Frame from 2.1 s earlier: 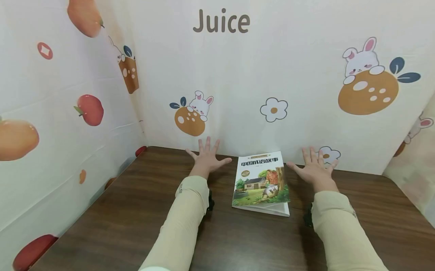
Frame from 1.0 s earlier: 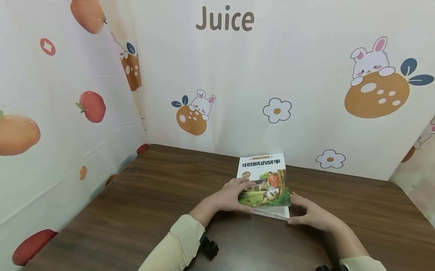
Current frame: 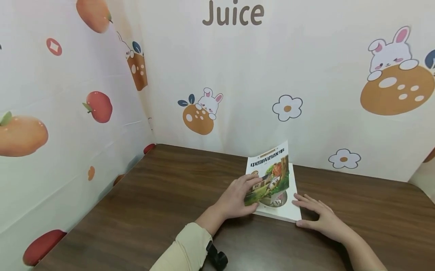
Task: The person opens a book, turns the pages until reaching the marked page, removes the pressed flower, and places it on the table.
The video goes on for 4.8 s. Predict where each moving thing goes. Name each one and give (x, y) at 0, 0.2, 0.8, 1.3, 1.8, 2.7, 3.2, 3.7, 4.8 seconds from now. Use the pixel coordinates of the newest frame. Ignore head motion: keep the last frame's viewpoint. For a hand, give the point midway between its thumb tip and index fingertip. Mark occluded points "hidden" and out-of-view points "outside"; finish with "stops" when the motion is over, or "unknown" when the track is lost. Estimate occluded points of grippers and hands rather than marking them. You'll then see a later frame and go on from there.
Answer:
illustrated paperback storybook: (271, 184) (271, 186) (267, 185) (262, 185) (252, 183) (249, 185) stops
left hand: (261, 193) (256, 189) (249, 185) (233, 173) (241, 191) (247, 194) (256, 194) (268, 210) (268, 198)
right hand: (296, 214) (296, 215) (296, 215) (296, 215) (296, 214) (296, 213) (296, 212) (296, 210) (304, 194)

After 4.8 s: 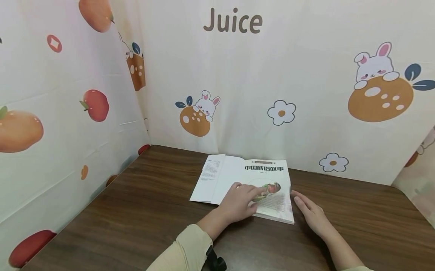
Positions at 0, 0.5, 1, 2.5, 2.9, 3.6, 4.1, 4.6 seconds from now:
left hand: (262, 199) (247, 176) (242, 187) (240, 193) (247, 196) (255, 202) stops

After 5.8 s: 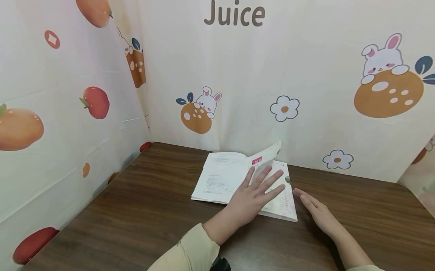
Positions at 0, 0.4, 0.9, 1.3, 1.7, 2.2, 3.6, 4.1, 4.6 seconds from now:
left hand: (273, 192) (255, 198) (249, 196) (248, 194) (247, 194) (245, 195) (260, 204) stops

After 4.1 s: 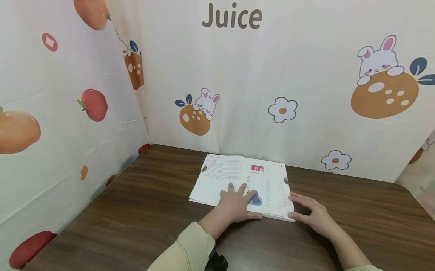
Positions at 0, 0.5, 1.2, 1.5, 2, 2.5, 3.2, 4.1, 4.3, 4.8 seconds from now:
left hand: (259, 206) (260, 204) (260, 200) (264, 196) (268, 192) (263, 185) (256, 179) (249, 182) (246, 185) (241, 189)
right hand: (290, 207) (290, 206) (296, 197) stops

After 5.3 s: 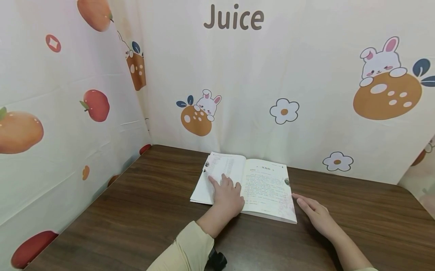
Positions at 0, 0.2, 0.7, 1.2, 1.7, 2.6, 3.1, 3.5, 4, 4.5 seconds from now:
left hand: (240, 192) (239, 193) (239, 192) (240, 192) (243, 189) (250, 195) (256, 200) (258, 202) stops
right hand: (298, 198) (298, 198) (297, 198) (297, 199) (294, 201) (293, 206) stops

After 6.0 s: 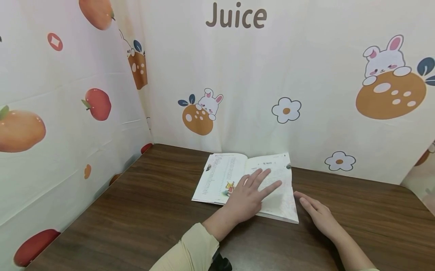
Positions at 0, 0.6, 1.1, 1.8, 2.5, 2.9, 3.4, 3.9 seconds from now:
left hand: (270, 193) (261, 190) (257, 194) (252, 197) (251, 196) (251, 197) (258, 200) unknown

